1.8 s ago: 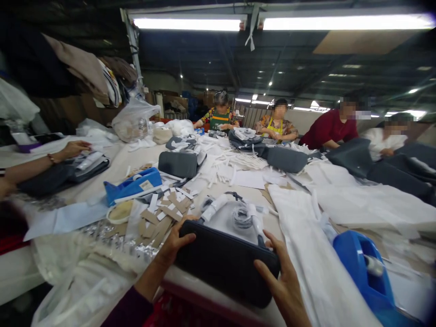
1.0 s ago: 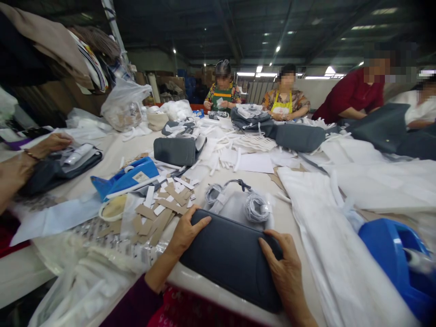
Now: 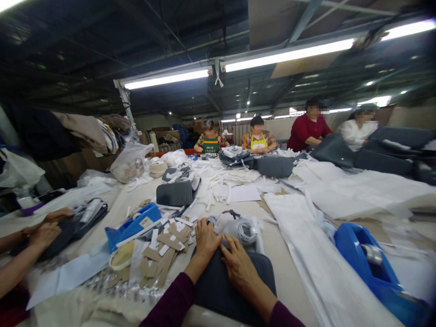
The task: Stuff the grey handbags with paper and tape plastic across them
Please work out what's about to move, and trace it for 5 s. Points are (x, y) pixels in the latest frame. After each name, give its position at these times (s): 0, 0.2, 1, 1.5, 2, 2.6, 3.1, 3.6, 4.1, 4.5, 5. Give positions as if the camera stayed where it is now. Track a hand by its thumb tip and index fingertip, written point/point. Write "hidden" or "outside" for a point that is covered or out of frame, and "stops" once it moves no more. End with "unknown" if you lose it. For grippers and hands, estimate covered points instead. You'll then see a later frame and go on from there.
grey handbag with wrapped handles: (233, 275) (231, 276) (225, 272) (231, 273) (229, 275) (234, 271) (231, 271) (226, 271) (226, 254) (230, 258) (230, 269)
left hand: (217, 232)/(214, 226) (216, 230)/(215, 225) (217, 219)/(215, 219) (230, 228)/(238, 225) (229, 235)/(237, 224) (230, 235)/(240, 224) (231, 235)/(240, 224) (232, 243)/(235, 241) (244, 262)/(237, 253) (244, 263)/(240, 254) (240, 264)/(239, 253)
right hand: (226, 256)/(218, 244) (224, 255)/(218, 243) (216, 252)/(221, 242) (217, 252)/(221, 242) (241, 240)/(237, 229) (249, 214)/(242, 213) (195, 204)/(200, 206) (242, 256)/(238, 257) (226, 197)/(227, 196) (227, 199)/(228, 198) (279, 208)/(275, 205)

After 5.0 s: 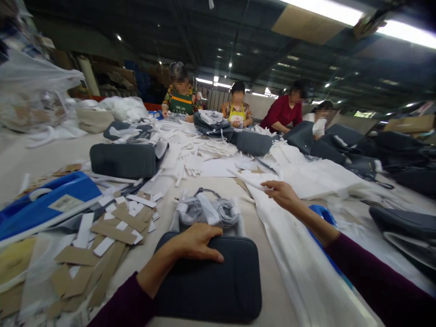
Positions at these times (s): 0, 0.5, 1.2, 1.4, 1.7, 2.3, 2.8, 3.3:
white foam tube: (249, 182) (275, 242) (272, 241) (275, 260) hidden hidden hidden hidden
left hand: (223, 262)/(220, 245) (227, 263)/(218, 247) (226, 263)/(221, 246) (225, 265)/(228, 243) (226, 264)/(226, 243) (225, 269)/(219, 247) (224, 266)/(215, 249) (226, 257)/(212, 249)
right hand: (266, 191)/(260, 186) (304, 250)/(291, 245) (294, 245)/(282, 242) (295, 259)/(285, 260) (257, 255)/(254, 253) (246, 247)/(247, 236) (232, 214)/(226, 204) (176, 173)/(177, 180)

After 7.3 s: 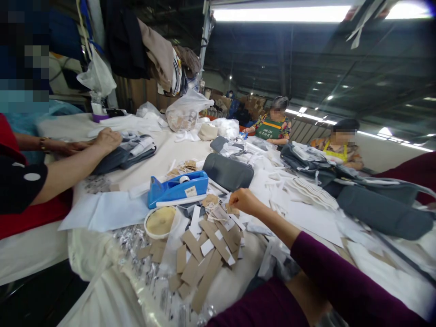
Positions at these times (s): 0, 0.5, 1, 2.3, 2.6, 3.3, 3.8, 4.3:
grey handbag with wrapped handles: hidden hidden (283, 294) outside stops
brown hang tag with string: (232, 209) (231, 208) (277, 189) outside outside outside outside outside
right hand: (235, 206)/(230, 208) (231, 210)/(232, 208) (280, 183)/(282, 186) outside outside unknown

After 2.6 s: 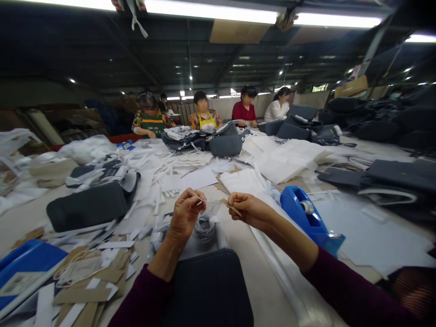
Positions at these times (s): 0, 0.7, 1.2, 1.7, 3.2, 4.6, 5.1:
brown hang tag with string: (231, 208) (219, 201) (209, 209) (206, 201) (197, 209) (195, 204) (192, 204)
left hand: (199, 198)/(197, 202) (194, 196)/(193, 202) (198, 198)/(198, 205) (180, 191)/(178, 186) (189, 216)/(195, 212) (183, 202)/(180, 195) (182, 202)/(178, 194)

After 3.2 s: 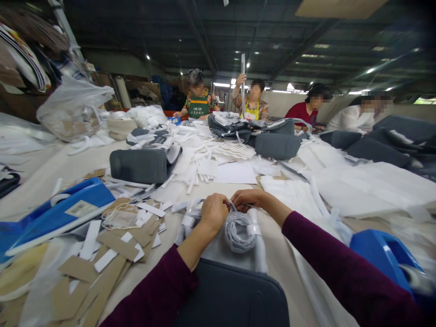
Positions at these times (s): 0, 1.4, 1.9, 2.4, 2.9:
brown hang tag with string: (236, 205) (236, 199) (231, 198) (229, 195) (245, 197)
left hand: (225, 209)/(232, 208) (224, 192)/(221, 183) (222, 192)/(219, 180) (226, 193)/(228, 185) (228, 203)/(235, 203)

